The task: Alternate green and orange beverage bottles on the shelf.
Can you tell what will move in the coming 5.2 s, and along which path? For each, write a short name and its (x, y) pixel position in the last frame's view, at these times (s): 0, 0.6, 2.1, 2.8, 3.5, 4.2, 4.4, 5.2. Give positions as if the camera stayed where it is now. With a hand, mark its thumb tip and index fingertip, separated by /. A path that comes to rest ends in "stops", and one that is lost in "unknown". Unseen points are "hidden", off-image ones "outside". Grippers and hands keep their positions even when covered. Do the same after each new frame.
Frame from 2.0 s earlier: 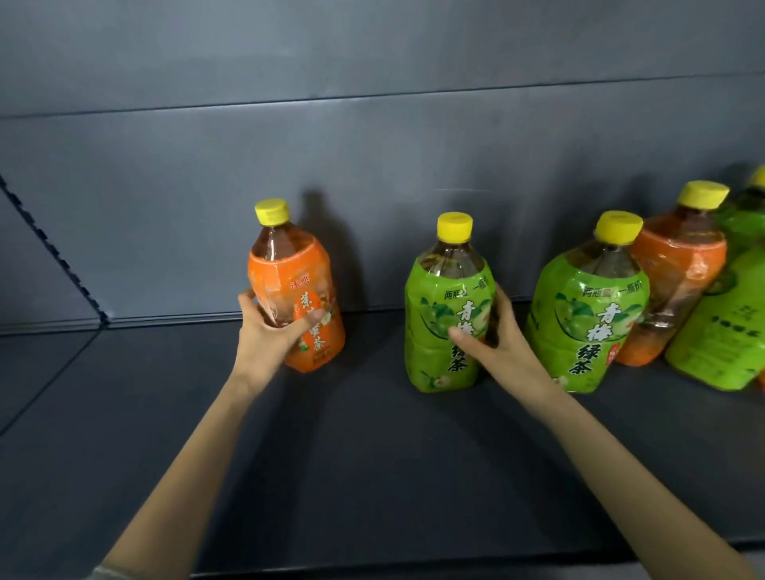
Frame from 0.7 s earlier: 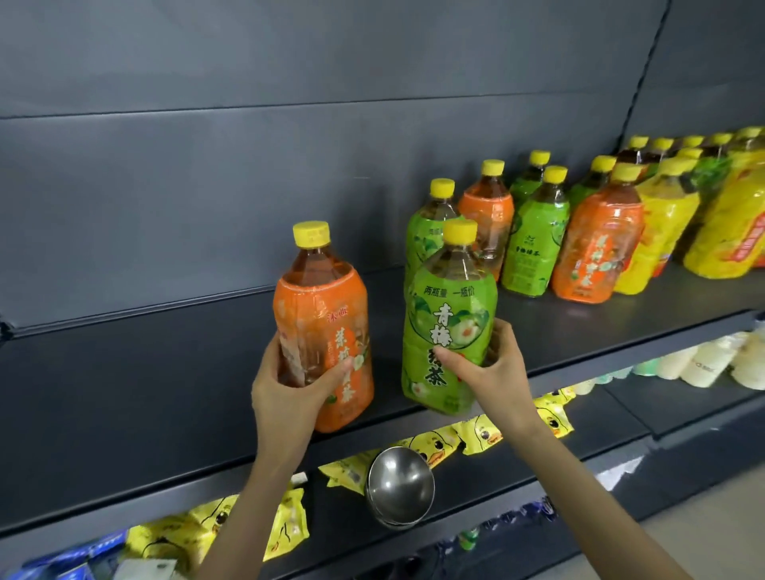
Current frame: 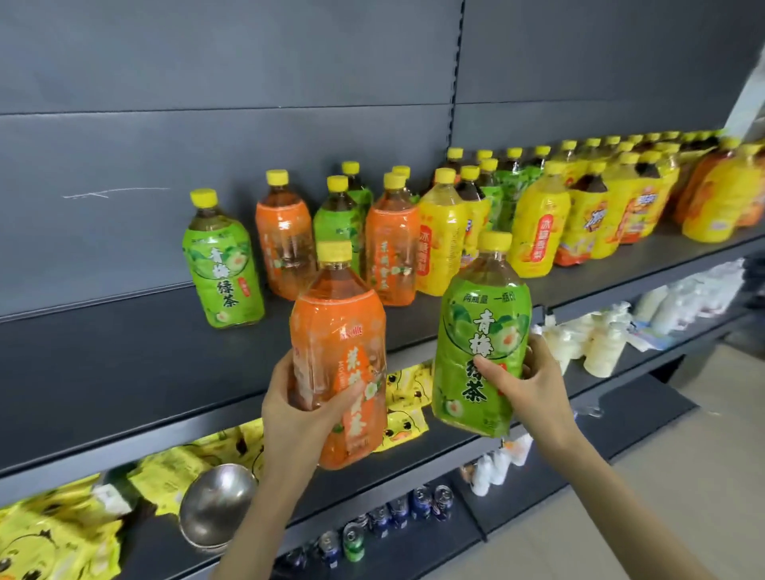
orange jasmine tea bottle: (339, 361) (488, 265) (700, 219) (752, 202) (755, 189) (692, 190) (682, 189) (683, 191)
green plum tea bottle: (483, 342) (583, 274) (751, 234) outside outside (720, 187) (714, 185) (712, 186)
left hand: (362, 399)/(317, 345) (507, 286)/(466, 255) (726, 230)/(673, 217) outside/(722, 200) outside/(734, 189) (713, 199)/(671, 200) (696, 202)/(668, 199) (731, 253)/(698, 259)
right hand: (475, 365)/(495, 336) (580, 289)/(592, 280) (746, 242)/(747, 238) outside (764, 205)/outside (722, 198)/(724, 186) (715, 196)/(719, 183) outside/(754, 230)

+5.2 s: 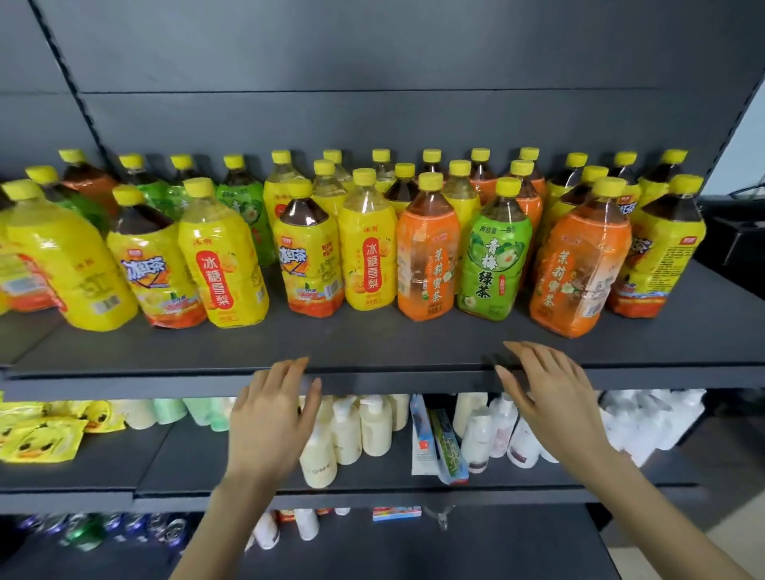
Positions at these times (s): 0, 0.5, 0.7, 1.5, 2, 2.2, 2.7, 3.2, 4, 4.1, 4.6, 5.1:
left hand: (315, 385)/(303, 374) outside/(14, 433) outside outside outside outside outside outside outside outside outside outside
right hand: (504, 369)/(511, 353) (293, 435)/(336, 401) (209, 420)/(268, 391) outside/(35, 320) outside outside outside outside outside outside outside outside

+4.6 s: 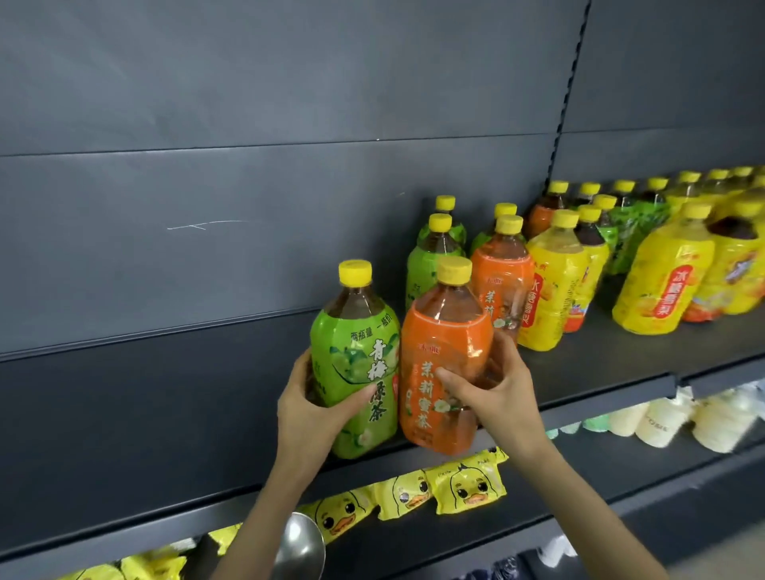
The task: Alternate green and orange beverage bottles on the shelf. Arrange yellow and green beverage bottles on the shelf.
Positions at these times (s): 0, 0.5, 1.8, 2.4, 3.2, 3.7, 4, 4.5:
green plum tea bottle: (355, 366) (500, 351) outside outside outside outside stops
orange jasmine tea bottle: (445, 361) (626, 365) outside outside outside stops
left hand: (378, 396)/(332, 346) (551, 378)/(489, 328) outside outside outside outside outside outside
right hand: (435, 377)/(467, 324) (650, 380)/(652, 323) outside outside outside outside outside outside

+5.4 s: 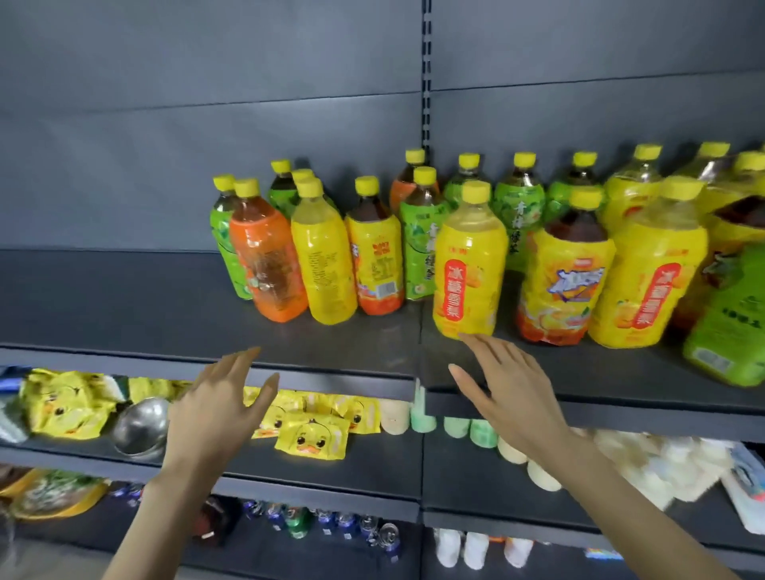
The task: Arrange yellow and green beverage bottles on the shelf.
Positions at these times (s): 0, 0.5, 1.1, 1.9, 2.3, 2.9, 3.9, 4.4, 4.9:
green plum tea bottle: (229, 239) (229, 239) (229, 239) (172, 263) (171, 275) (133, 315) (447, 367) (649, 313) outside
orange jasmine tea bottle: (268, 256) (268, 256) (268, 256) (251, 255) (241, 262) (229, 308) (640, 451) outside outside
left hand: (275, 376)/(255, 355) (188, 330)/(184, 313) (221, 256)/(200, 214) (161, 279)/(177, 249) (171, 297)/(176, 270) (135, 341)/(135, 311) (456, 398)/(440, 341) (673, 335)/(638, 286) outside
right hand: (454, 364)/(463, 345) (292, 319)/(315, 291) (237, 263)/(267, 209) (220, 261)/(265, 214) (206, 266)/(260, 225) (183, 317)/(254, 277) (621, 448)/(691, 395) outside outside

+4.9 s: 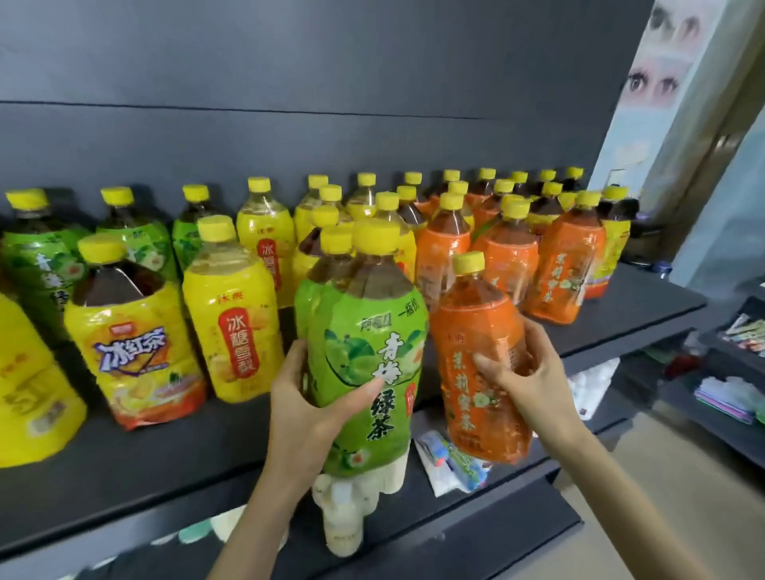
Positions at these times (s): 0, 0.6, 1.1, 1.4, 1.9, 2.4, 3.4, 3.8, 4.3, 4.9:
green plum tea bottle: (367, 359) (514, 350) (588, 306) (594, 286) (563, 285) (555, 270) (551, 279) stops
orange jasmine tea bottle: (482, 364) (592, 351) (654, 325) (691, 286) (645, 250) (605, 237) stops
left hand: (383, 392)/(350, 333) (553, 371)/(492, 333) (623, 317)/(570, 291) (635, 287)/(576, 277) (601, 285)/(543, 274) (582, 277)/(527, 258) (533, 436)/(473, 426) outside outside outside
right hand: (478, 363)/(499, 314) (592, 348)/(584, 306) (660, 320)/(639, 292) (681, 282)/(680, 256) (641, 258)/(644, 229) (605, 243)/(602, 225) (640, 353)/(614, 343) (564, 422)/(535, 390) (372, 438)/(363, 414) (46, 536)/(89, 479)

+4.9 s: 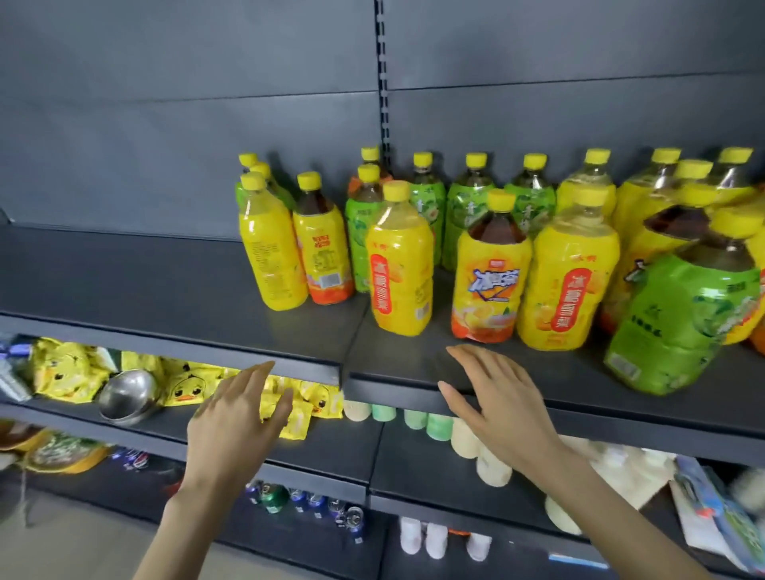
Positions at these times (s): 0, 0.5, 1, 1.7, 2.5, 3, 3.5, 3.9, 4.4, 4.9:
green plum tea bottle: (275, 197) (275, 197) (275, 197) (226, 232) (193, 250) (169, 273) (203, 286) (324, 357) (468, 339) (578, 333)
yellow pear drink bottle: (271, 246) (271, 246) (271, 246) (271, 248) (257, 259) (256, 289) (312, 322) (456, 402) (604, 415) (761, 401)
left hand: (290, 391)/(273, 374) (195, 314)/(192, 291) (228, 221)/(221, 194) (229, 214)/(237, 194) (191, 266)/(191, 231) (165, 288)/(170, 254) (196, 303)/(206, 261) (315, 380)/(326, 315) (477, 359)/(464, 294) (603, 353)/(556, 288)
right hand: (445, 380)/(453, 358) (263, 314)/(292, 283) (235, 232)/(269, 189) (231, 237)/(263, 185) (204, 260)/(252, 217) (189, 293)/(247, 264) (241, 315)/(309, 287) (397, 408)/(473, 359) (572, 414)/(647, 373) outside

